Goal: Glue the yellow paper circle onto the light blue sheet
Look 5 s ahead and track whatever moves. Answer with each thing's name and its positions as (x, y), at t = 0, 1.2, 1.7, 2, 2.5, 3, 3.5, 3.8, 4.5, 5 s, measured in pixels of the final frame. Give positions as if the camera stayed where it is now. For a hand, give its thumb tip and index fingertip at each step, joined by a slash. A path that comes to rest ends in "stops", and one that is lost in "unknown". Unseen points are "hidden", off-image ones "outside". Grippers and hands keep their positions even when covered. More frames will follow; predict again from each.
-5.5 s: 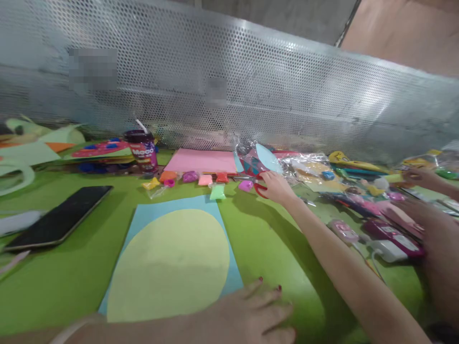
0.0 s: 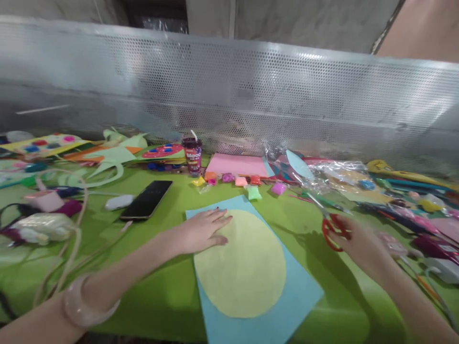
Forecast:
red-handled scissors: (328, 220) (249, 234) (251, 244) (270, 212) (261, 211) (253, 223) (247, 239) (243, 243) (241, 238) (227, 249)
light blue sheet with yellow paper circle: (241, 264) (231, 277) (230, 277) (228, 249) (229, 245) (229, 244) stops
left hand: (227, 239)/(230, 217) (217, 224)/(225, 211) (217, 226)/(224, 211) (212, 216)/(218, 204) (210, 213)/(214, 200) (209, 213)/(213, 200) unknown
right hand: (324, 228)/(329, 222) (256, 240)/(251, 231) (258, 252)/(254, 243) (272, 219)/(272, 212) (264, 214)/(264, 210) (261, 222)/(257, 221) (260, 245)/(257, 239) (255, 246)/(251, 238) (252, 239)/(249, 235) (240, 257)/(236, 249)

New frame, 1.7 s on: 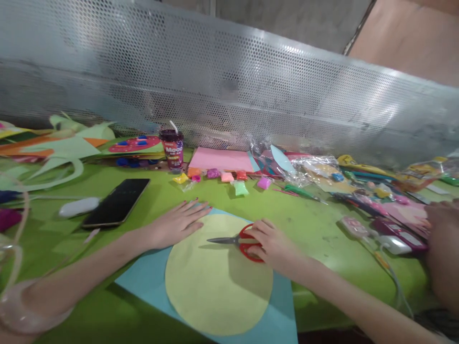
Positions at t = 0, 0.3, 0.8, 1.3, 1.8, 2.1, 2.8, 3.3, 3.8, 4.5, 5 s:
red-handled scissors: (240, 241) (259, 207) (249, 207) (242, 219) (236, 236) (232, 241) (230, 235) (216, 248) (223, 239) (272, 231) (318, 216)
light blue sheet with yellow paper circle: (219, 274) (216, 247) (217, 242) (216, 241) (216, 241) (216, 241) (216, 242) (213, 241) (210, 241) (193, 260) (193, 255)
left hand: (205, 225)/(211, 209) (199, 215)/(204, 201) (196, 212)/(200, 197) (195, 212)/(199, 198) unknown
right hand: (248, 247)/(243, 239) (261, 215)/(260, 208) (252, 210)/(252, 205) (249, 218)/(245, 217) (249, 240)/(245, 235) (244, 242)/(240, 234) (241, 236)/(238, 231) (229, 255)/(226, 248) (236, 246)/(231, 241) (276, 238)/(278, 226) (313, 223)/(320, 221)

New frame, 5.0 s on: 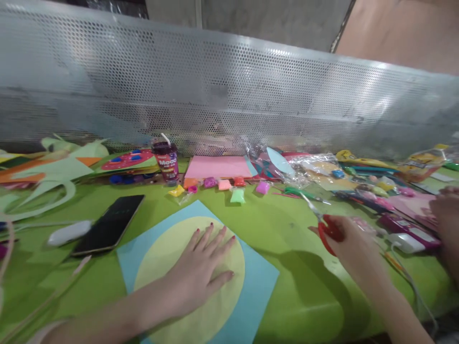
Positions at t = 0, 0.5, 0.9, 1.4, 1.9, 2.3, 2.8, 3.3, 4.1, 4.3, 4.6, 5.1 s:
red-handled scissors: (321, 220) (303, 233) (303, 198) (334, 188) (303, 191) (298, 188) (301, 188) (309, 186) (314, 186) (313, 186) (316, 180) (321, 183)
light blue sheet with yellow paper circle: (191, 277) (211, 275) (194, 261) (187, 253) stops
left hand: (232, 272)/(235, 239) (256, 271)/(239, 231) (233, 248)/(223, 219) (346, 276)/(341, 260) (289, 207)/(284, 196) (288, 205)/(284, 195) (337, 242)/(328, 229) (329, 228)/(320, 219) (371, 295)/(376, 292) (360, 270)/(346, 245) (365, 253)/(350, 231) (367, 266)/(342, 240)
right hand: (316, 228)/(324, 224) (310, 238)/(311, 237) (303, 199)/(303, 197) (325, 185)/(334, 185) (301, 193)/(302, 190) (296, 192)/(297, 188) (297, 189)/(298, 186) (304, 187)/(303, 183) (309, 186)/(309, 183) (309, 187)/(310, 184) (311, 182)/(311, 178) (318, 189)/(316, 182)

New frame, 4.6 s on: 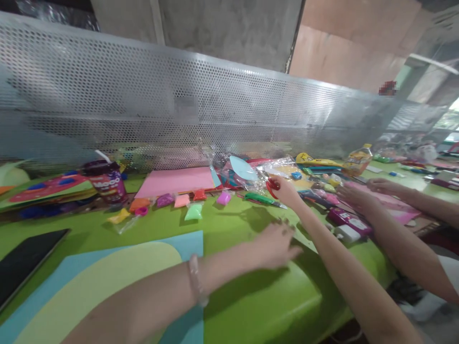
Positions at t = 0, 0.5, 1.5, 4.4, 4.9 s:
red-handled scissors: (271, 183) (272, 187) (270, 219) (286, 247) (288, 241)
left hand: (306, 252)/(298, 230) (310, 264)/(294, 240) outside unknown
right hand: (266, 185)/(268, 181) (269, 193)/(268, 186) (269, 222)/(273, 215) (292, 250)/(294, 250) (291, 243)/(296, 247)

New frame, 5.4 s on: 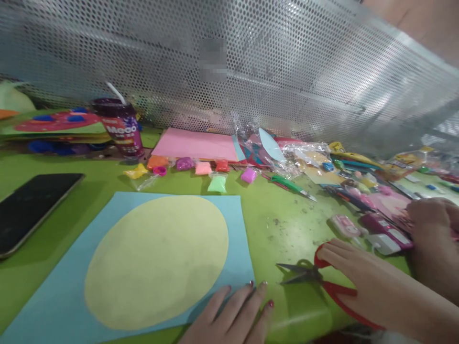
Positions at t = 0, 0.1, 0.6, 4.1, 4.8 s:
red-handled scissors: (316, 273) (317, 274) (334, 266) (307, 255) (308, 257)
left hand: (259, 327)/(267, 304) (264, 321)/(269, 293) outside/(307, 317) unknown
right hand: (333, 277)/(320, 269) (334, 277)/(320, 270) (346, 274)/(337, 263) (320, 259)/(318, 263) (319, 265)/(320, 266)

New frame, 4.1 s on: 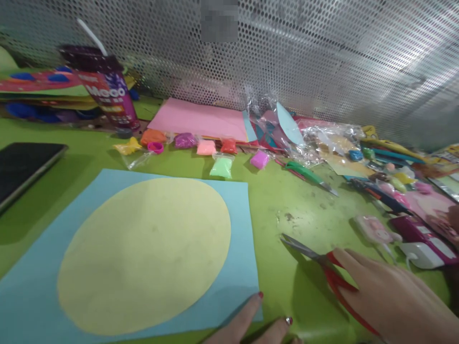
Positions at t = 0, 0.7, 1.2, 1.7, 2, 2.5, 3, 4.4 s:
red-handled scissors: (324, 261) (324, 263) (325, 263) (325, 263) (325, 264) (325, 272) (321, 273) (325, 280)
right hand: (342, 269)/(338, 274) (338, 275)/(338, 275) (337, 269)/(340, 276) (339, 271)/(339, 276) (338, 271)/(339, 275) (339, 284)/(344, 296) (331, 287)/(339, 298) (341, 291)/(343, 300)

